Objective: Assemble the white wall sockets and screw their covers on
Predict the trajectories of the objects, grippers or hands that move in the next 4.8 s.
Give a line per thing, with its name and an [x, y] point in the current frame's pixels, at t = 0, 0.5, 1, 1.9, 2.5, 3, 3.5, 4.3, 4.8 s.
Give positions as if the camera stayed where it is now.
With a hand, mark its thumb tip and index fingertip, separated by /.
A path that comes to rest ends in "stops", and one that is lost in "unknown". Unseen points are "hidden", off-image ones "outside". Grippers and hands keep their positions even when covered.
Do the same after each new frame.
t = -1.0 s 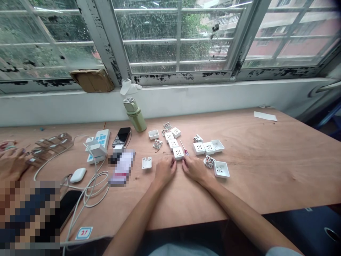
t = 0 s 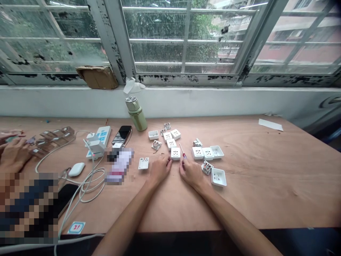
white socket cover plate: [198, 152] [198, 152] [198, 152] [198, 152] [198, 152] [198, 152] [198, 152] [191, 154] [186, 152]
socket inner terminal module: [197, 143] [197, 143] [197, 143] [193, 140] [180, 160] [176, 163] [178, 159] stops
left hand: [171, 161]/[171, 162] [172, 159]/[170, 162] [173, 157]/[172, 160] [175, 156]/[172, 157] [178, 167]/[178, 159] [178, 167]/[173, 166] [180, 162]/[175, 161] stops
right hand: [183, 164]/[182, 164] [187, 157]/[187, 155] [186, 157]/[186, 156] [193, 142]/[191, 137] [181, 165]/[175, 154] [180, 163]/[175, 158] [185, 157]/[181, 156] [186, 157]/[186, 150] [186, 155]/[186, 150]

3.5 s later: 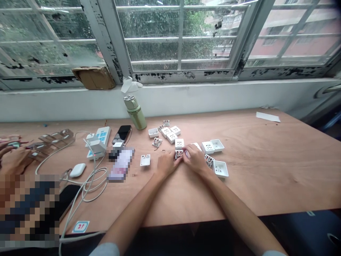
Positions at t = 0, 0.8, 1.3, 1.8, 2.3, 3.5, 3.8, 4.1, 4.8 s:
white socket cover plate: [196, 146] [191, 147] [187, 145] [178, 149] [176, 150] stops
left hand: [181, 157]/[176, 157] [181, 158]/[176, 158] [180, 158]/[176, 157] [176, 160]/[176, 159] [176, 159]/[173, 160] [170, 160]/[171, 156] [170, 157]/[170, 158] [169, 156]/[169, 157] [164, 150]/[164, 150]
right hand: [185, 152]/[181, 151] [186, 152]/[186, 145] [187, 150]/[187, 145] [177, 156]/[178, 153] [180, 157]/[177, 156] [186, 153]/[183, 152] [188, 155]/[188, 155] stops

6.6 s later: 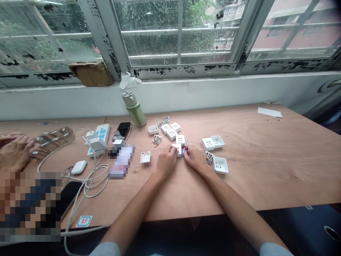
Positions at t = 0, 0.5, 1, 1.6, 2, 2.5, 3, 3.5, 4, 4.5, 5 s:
small red and purple screwdriver: [185, 147] [185, 147] [185, 150] [192, 141] [190, 139] [188, 143] stops
right hand: [187, 151]/[187, 151] [183, 151]/[183, 151] [183, 155]/[183, 152] [192, 143]/[192, 138] [192, 144]/[192, 138] [191, 146]/[192, 138] [190, 146]/[191, 139] [191, 146]/[191, 138] [192, 144]/[192, 136] [192, 143]/[194, 136] [189, 141]/[187, 136]

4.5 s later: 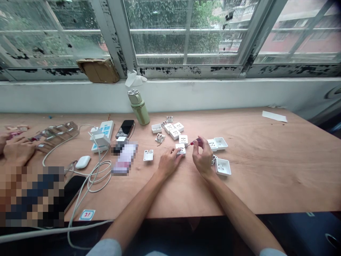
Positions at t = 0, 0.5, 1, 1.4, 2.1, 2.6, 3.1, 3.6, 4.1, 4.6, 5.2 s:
small red and purple screwdriver: [192, 143] [192, 142] [182, 139] stops
right hand: [196, 143]/[198, 136] [192, 141]/[191, 136] [183, 135]/[181, 138] [182, 137]/[181, 140] [184, 142]/[180, 143] [183, 139]/[186, 144] [183, 141]/[183, 144] [184, 142]/[181, 143] stops

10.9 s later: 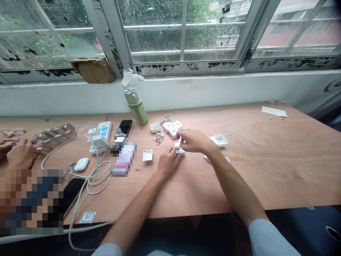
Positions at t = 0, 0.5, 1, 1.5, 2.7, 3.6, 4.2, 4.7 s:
small red and purple screwdriver: [181, 140] [181, 140] [181, 139] [181, 139] [188, 141] [189, 143] stops
left hand: [181, 154]/[180, 150] [181, 154]/[180, 150] [182, 154]/[180, 150] [181, 154]/[180, 149] [181, 154]/[180, 149] [176, 149]/[176, 150] [176, 157]/[175, 161] [176, 157]/[175, 161]
right hand: [184, 142]/[181, 142] [184, 142]/[179, 141] [184, 143]/[180, 142] [185, 142]/[182, 142] [192, 145]/[189, 145] [190, 144]/[189, 144] [187, 157]/[187, 158] [186, 156]/[186, 158]

